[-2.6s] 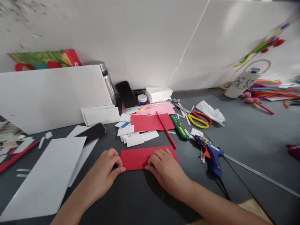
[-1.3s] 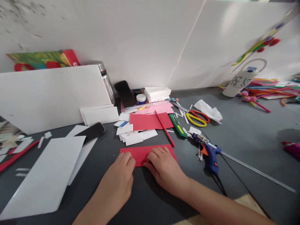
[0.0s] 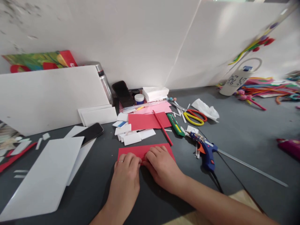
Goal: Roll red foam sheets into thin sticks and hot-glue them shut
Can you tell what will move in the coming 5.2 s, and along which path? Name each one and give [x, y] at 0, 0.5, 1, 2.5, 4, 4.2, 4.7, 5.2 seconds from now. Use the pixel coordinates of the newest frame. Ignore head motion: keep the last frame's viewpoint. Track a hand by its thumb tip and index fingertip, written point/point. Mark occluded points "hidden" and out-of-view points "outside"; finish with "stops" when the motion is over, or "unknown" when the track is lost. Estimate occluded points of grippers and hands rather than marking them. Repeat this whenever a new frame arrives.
left hand: [136, 163]/[141, 168] [138, 170]/[144, 165] [144, 180]/[146, 169] [142, 181]/[153, 164] [145, 180]/[156, 164] [145, 180]/[155, 164] [145, 179]/[156, 162] [143, 178]/[150, 165]
right hand: [146, 160]/[147, 163] [147, 160]/[148, 163] [148, 159]/[148, 162] [163, 159]/[164, 162] [179, 175]/[162, 163] [165, 186]/[155, 168] [167, 189]/[165, 164] [160, 172]/[153, 167]

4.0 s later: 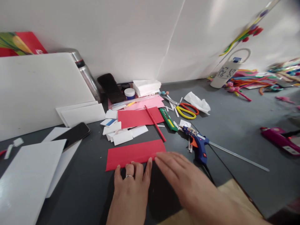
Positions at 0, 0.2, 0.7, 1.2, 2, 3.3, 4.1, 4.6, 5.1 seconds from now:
left hand: [138, 180]/[149, 161] [138, 180]/[148, 162] [138, 179]/[149, 160] [136, 178]/[143, 163] [127, 170]/[132, 171] [128, 167]/[131, 169] [122, 168]/[130, 171] [126, 164]/[128, 170] [124, 163]/[138, 164]
right hand: [172, 172]/[155, 161] [158, 184]/[148, 167] [160, 187]/[158, 161] [153, 171]/[146, 166] [146, 169]/[145, 169] [144, 162]/[145, 163] [146, 162]/[143, 164] [146, 160]/[145, 164] [145, 160]/[145, 164]

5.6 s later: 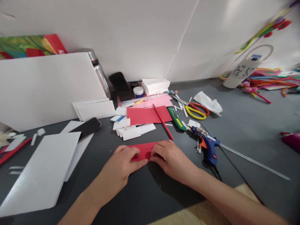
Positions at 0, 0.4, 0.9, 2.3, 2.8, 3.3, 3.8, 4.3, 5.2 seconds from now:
left hand: [133, 160]/[150, 161] [128, 161]/[150, 162] [128, 161]/[150, 160] [128, 161]/[151, 161] [126, 163]/[151, 160] [126, 164]/[151, 160] [127, 162]/[150, 161] [135, 158]/[141, 161] [126, 170]/[154, 158]
right hand: [153, 156]/[154, 158] [161, 154]/[161, 159] [168, 153]/[167, 158] [177, 155]/[174, 158] [169, 169]/[164, 160] [159, 177]/[152, 158] [162, 177]/[150, 158] [162, 167]/[157, 163] [167, 155]/[167, 157]

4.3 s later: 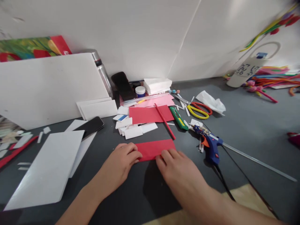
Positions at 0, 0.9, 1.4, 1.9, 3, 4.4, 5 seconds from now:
left hand: [137, 156]/[143, 159] [128, 168]/[155, 157] [129, 169]/[155, 156] [132, 169]/[156, 156] [140, 167]/[156, 157] [122, 162]/[126, 166] [123, 157]/[121, 164]
right hand: [164, 166]/[158, 162] [169, 154]/[169, 156] [174, 152]/[171, 156] [175, 152]/[173, 156] [160, 181]/[155, 162] [150, 186]/[150, 158] [151, 185]/[150, 157]

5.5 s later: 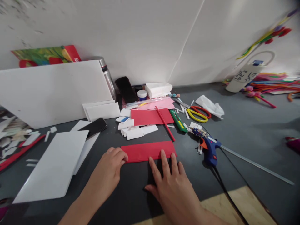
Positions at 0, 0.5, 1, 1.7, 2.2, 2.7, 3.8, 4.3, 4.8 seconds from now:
left hand: [122, 158]/[126, 165] [128, 159]/[127, 165] [125, 160]/[127, 168] [127, 157]/[125, 164] [126, 158]/[121, 164] [123, 158]/[125, 162] [125, 175]/[137, 159] [127, 170]/[137, 160] [122, 160]/[126, 165]
right hand: [151, 184]/[150, 158] [151, 184]/[150, 158] [152, 184]/[150, 158] [151, 184]/[150, 158] [151, 184]/[150, 158] [150, 184]/[150, 158] [157, 178]/[150, 159] [163, 171]/[152, 158] [161, 168]/[151, 159]

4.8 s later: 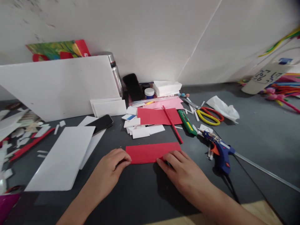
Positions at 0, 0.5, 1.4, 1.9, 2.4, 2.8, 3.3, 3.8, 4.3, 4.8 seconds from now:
left hand: [128, 159]/[131, 165] [131, 159]/[131, 167] [129, 161]/[131, 170] [122, 166]/[130, 171] [124, 164]/[129, 171] [130, 162]/[132, 169] [132, 161]/[134, 167] [136, 162]/[138, 169] [135, 160]/[136, 167] [130, 163]/[133, 168]

